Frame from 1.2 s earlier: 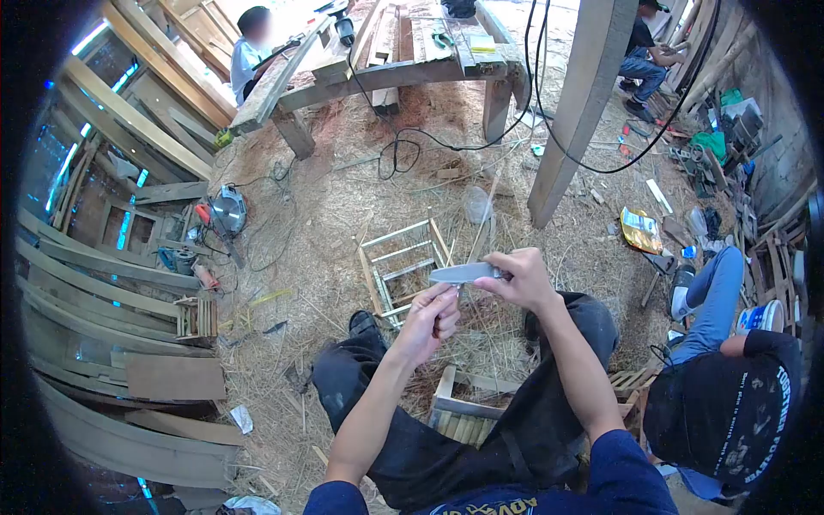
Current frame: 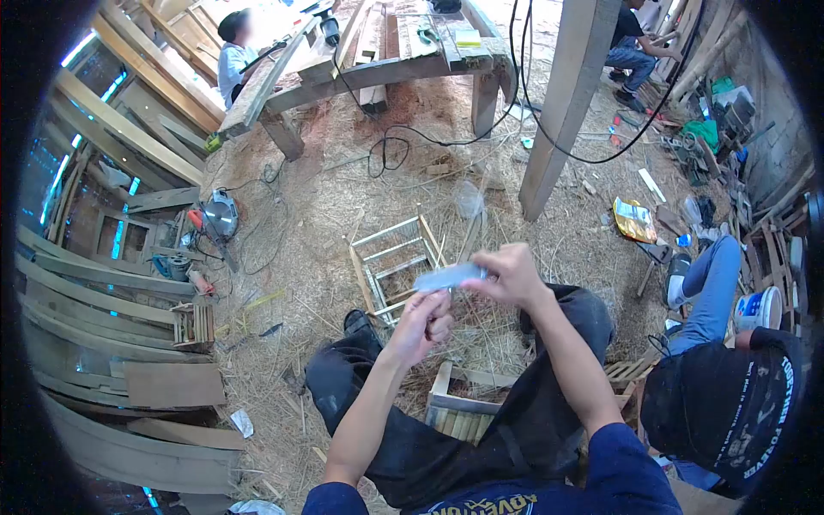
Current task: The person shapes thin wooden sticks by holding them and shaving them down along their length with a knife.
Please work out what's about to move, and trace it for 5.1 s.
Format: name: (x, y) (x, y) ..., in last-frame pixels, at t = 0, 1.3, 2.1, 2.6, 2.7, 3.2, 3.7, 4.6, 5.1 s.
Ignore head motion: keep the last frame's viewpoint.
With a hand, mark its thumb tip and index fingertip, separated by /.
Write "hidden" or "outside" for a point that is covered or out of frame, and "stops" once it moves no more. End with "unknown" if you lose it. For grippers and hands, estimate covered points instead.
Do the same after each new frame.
knife with a wide steel blade: (458, 276) (454, 273) (453, 288) (462, 268) (464, 269) (455, 283) (461, 269) (468, 252) (454, 281)
thin wooden stick: (451, 294) (449, 290) (445, 305) (452, 286) (452, 288) (450, 302) (455, 287) (455, 277) (447, 298)
left hand: (442, 292)/(451, 271) (444, 286)/(451, 266) (451, 294)/(458, 278) (448, 291)/(457, 283) (450, 293)/(457, 293) (448, 294)/(455, 297) (451, 296)/(462, 292) (447, 292)/(457, 279) (446, 294)/(453, 267)

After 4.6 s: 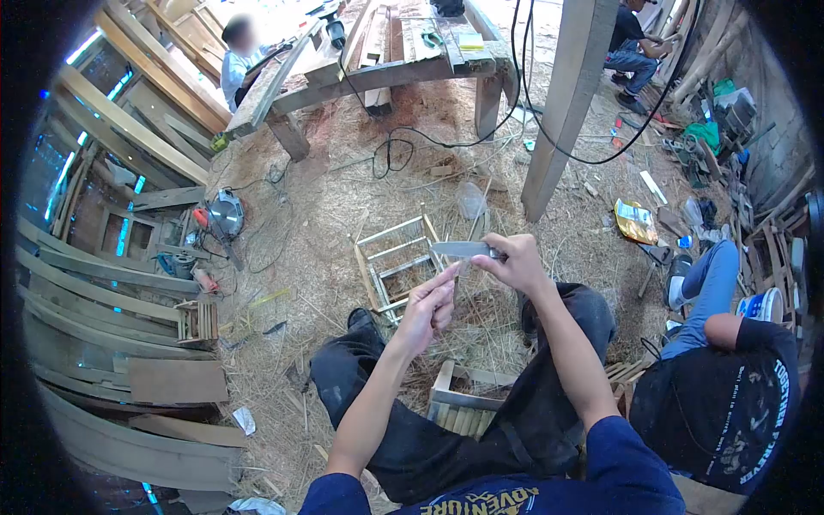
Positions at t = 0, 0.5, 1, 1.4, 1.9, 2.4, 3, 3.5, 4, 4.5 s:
knife with a wide steel blade: (470, 248) (457, 276) (453, 279) (470, 253) (461, 280) (484, 241) (478, 244) (446, 276) (454, 280) (451, 282)
thin wooden stick: (457, 272) (450, 293) (450, 297) (459, 277) (457, 297) (468, 273) (468, 262) (453, 288) (452, 294) (451, 297)
right hand: (470, 269)/(484, 251) (462, 292)/(476, 269) (461, 284)/(485, 271) (473, 271)/(500, 262) (471, 282)/(490, 266) (496, 233)/(484, 233) (488, 237)/(474, 242) (456, 287)/(452, 267) (464, 290)/(468, 266) (461, 292)/(469, 272)

